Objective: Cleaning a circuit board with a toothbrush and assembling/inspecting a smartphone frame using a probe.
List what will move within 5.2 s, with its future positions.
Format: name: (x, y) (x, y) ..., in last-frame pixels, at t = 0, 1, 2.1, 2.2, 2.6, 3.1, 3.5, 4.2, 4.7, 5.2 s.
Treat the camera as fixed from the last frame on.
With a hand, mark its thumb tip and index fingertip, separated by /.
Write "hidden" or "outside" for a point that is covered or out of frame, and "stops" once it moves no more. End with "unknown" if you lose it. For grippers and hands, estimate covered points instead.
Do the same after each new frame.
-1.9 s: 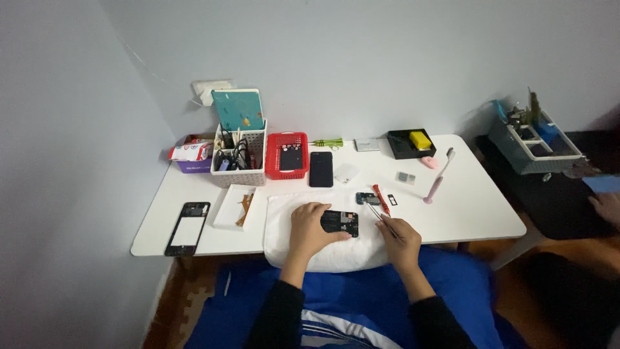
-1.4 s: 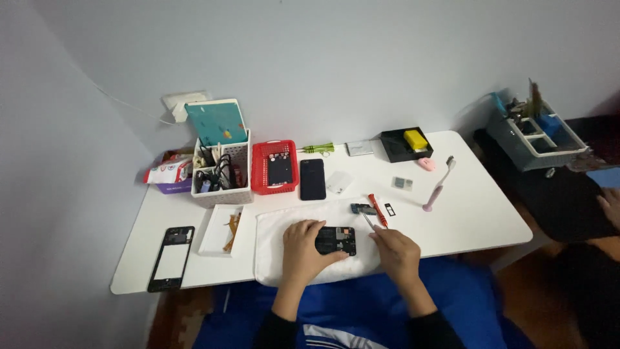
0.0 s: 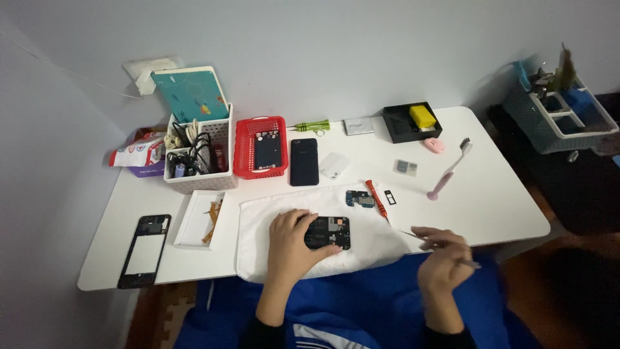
metal tweezers: (438, 248) (370, 224) (376, 225) (376, 225) (376, 225) (376, 225) (373, 224) (368, 221) (390, 212) (416, 200)
pink toothbrush: (449, 171) (449, 171) (472, 156) (469, 150) (548, 127) (516, 148) (507, 148) stops
right hand: (461, 245)/(426, 238) (389, 206)/(396, 194) (453, 170)/(446, 185) (456, 168)/(451, 175) (503, 140)/(502, 146) (485, 166)/(504, 164) (390, 221)/(393, 212) (376, 227)/(376, 223) (379, 224)/(378, 220) (414, 214)/(414, 199)

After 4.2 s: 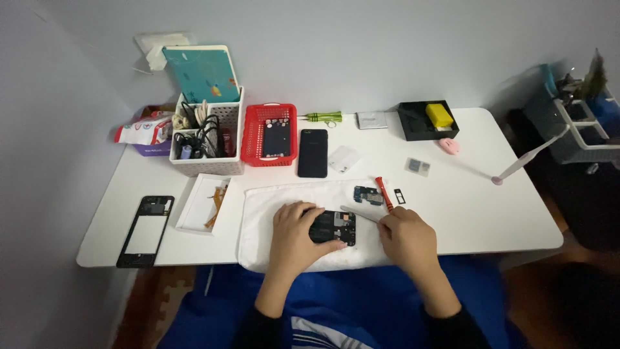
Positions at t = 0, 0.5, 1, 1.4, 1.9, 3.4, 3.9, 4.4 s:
metal tweezers: (376, 220) (400, 212) (430, 203) (427, 220) (393, 224) (416, 228) (400, 237) (392, 242)
small circuit board: (368, 196) (368, 196) (368, 196) (368, 196) (368, 196) (359, 212) (345, 223) (345, 224)
right hand: (382, 226)/(383, 222) (386, 224)/(385, 220) (424, 217)/(426, 201) (403, 219)/(410, 218) (384, 225)/(384, 215) (403, 222)/(404, 218) (391, 230)/(389, 227) (386, 234)/(385, 233)

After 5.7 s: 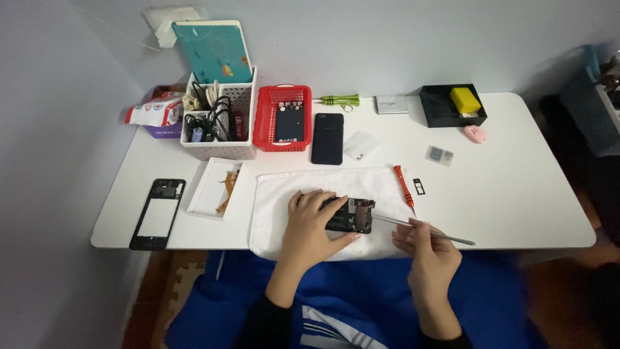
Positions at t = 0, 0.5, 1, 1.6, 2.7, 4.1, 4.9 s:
metal tweezers: (421, 230) (425, 226) (419, 235) (414, 242) (419, 246) (425, 247) (424, 249)
left hand: (358, 236)/(346, 198) (359, 237)/(346, 198) (357, 236)/(346, 200) (358, 236)/(346, 201) (357, 234)/(344, 200) (357, 231)/(355, 210) (357, 232)/(356, 210)
right hand: (423, 222)/(410, 223) (425, 221)/(413, 221) (411, 228)/(405, 224) (394, 237)/(391, 227) (412, 239)/(401, 235) stops

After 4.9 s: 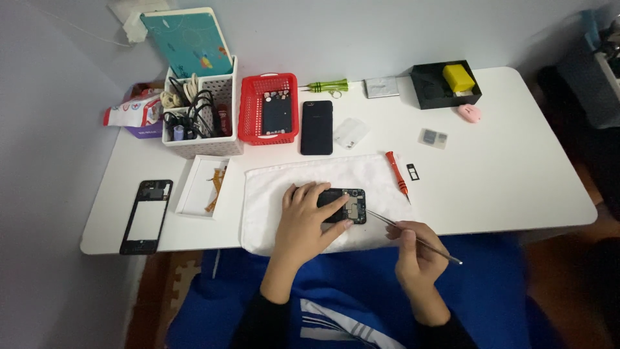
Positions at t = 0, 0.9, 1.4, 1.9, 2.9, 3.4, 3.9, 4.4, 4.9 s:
metal tweezers: (415, 238) (529, 155) (522, 144) stops
red screwdriver: (397, 174) (397, 174) (397, 174) (397, 174) (397, 173) (393, 185) (389, 185) stops
left hand: (349, 221)/(347, 198) (351, 220)/(346, 195) (351, 220)/(347, 196) (351, 220)/(346, 195) (350, 219)/(346, 194) (349, 220)/(343, 193) (343, 213)/(326, 184) (214, 177)/(213, 165) (213, 169)/(212, 169)
right hand: (406, 230)/(396, 226) (522, 157)/(519, 151) (526, 161)/(519, 146) (541, 154)/(533, 122) (393, 183)/(406, 189) (394, 193)/(403, 197) (383, 188)/(402, 200) (383, 184)/(399, 200) (385, 185)/(394, 194)

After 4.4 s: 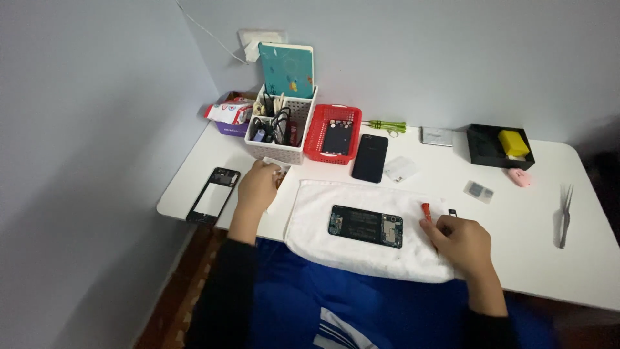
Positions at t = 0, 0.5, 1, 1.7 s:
orange flex cable: (278, 176) (282, 180) (288, 184) (352, 261)
left hand: (277, 179)/(278, 169) (277, 173)/(275, 172) (297, 169)/(292, 161) (336, 249)/(336, 248)
right hand: (426, 222)/(438, 241) (428, 223)/(435, 235) (452, 212)/(451, 214) (373, 276)/(368, 268)

